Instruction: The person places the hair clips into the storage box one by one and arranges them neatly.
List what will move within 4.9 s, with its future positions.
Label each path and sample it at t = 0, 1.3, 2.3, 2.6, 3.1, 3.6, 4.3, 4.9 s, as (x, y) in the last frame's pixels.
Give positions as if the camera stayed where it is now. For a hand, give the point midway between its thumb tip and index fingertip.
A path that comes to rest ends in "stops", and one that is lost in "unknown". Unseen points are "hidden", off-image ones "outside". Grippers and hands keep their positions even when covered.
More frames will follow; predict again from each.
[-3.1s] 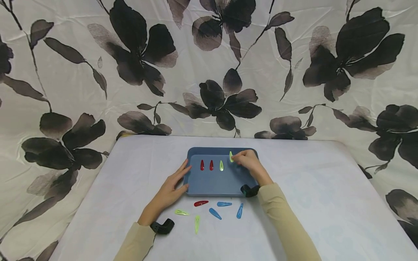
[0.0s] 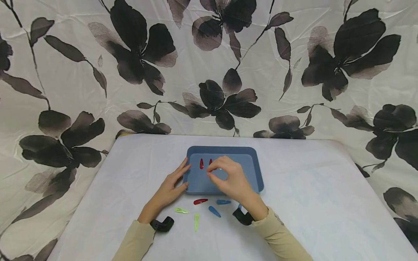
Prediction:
lime green hair clip: (196, 222) hidden hidden (210, 182) (225, 155) (236, 148) (238, 161) (239, 164)
right hand: (201, 173) (195, 229) (196, 199) (204, 183) (219, 155) (229, 143) (232, 157) (233, 160)

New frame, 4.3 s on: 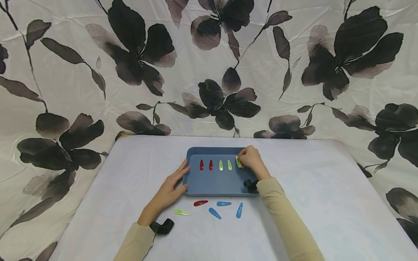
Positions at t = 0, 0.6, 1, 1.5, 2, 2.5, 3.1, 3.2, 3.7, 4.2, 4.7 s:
right hand: (232, 158) (233, 161) (233, 161) (234, 162) (233, 159) (227, 157) (212, 169) (209, 174) (203, 200) (209, 210) (209, 217)

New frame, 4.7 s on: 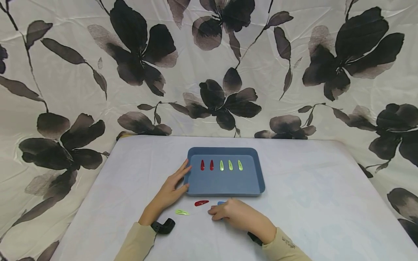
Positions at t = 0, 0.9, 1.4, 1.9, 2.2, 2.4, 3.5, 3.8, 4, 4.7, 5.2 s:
blue hair clip: (218, 219) (220, 226) (221, 225) hidden hidden hidden (202, 172) (204, 176) (203, 180) stops
right hand: (210, 216) (215, 223) (216, 222) (216, 214) (210, 203) (207, 191) (196, 166) (198, 170) (197, 174) (197, 177) (201, 172)

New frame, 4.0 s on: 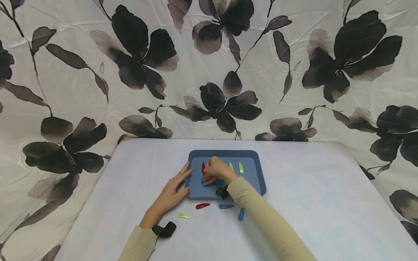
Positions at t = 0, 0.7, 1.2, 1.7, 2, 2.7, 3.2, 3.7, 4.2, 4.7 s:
blue hair clip: (242, 214) (242, 214) (242, 214) (242, 214) (242, 214) (240, 210) (239, 208) (234, 207) (228, 181) (220, 160)
right hand: (198, 176) (198, 180) (202, 174) (208, 169) (223, 181) (235, 215) (234, 215) (237, 211) (229, 188) (216, 164)

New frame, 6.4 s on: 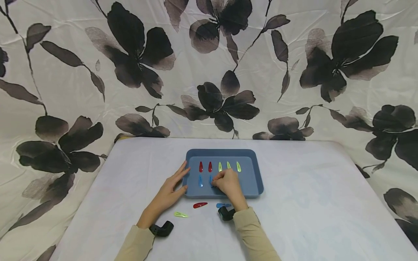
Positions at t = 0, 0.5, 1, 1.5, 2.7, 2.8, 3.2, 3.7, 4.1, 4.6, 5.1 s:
blue hair clip: (223, 205) (223, 205) (223, 205) (223, 205) (220, 205) (220, 206) (218, 210) (217, 212) hidden hidden hidden
right hand: (207, 182) (206, 182) (207, 182) (209, 179) (217, 209) (217, 210) (214, 213) (212, 217) (212, 212) (210, 204) (209, 195)

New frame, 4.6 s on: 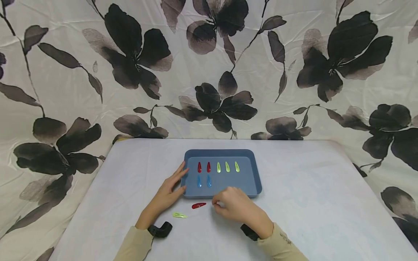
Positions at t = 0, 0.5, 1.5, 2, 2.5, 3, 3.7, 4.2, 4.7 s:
blue hair clip: hidden hidden (217, 166) (222, 167) (220, 179) stops
right hand: (208, 204) (208, 195) (208, 159) (214, 161) (214, 175) (213, 179) (214, 179) (214, 180) (213, 176)

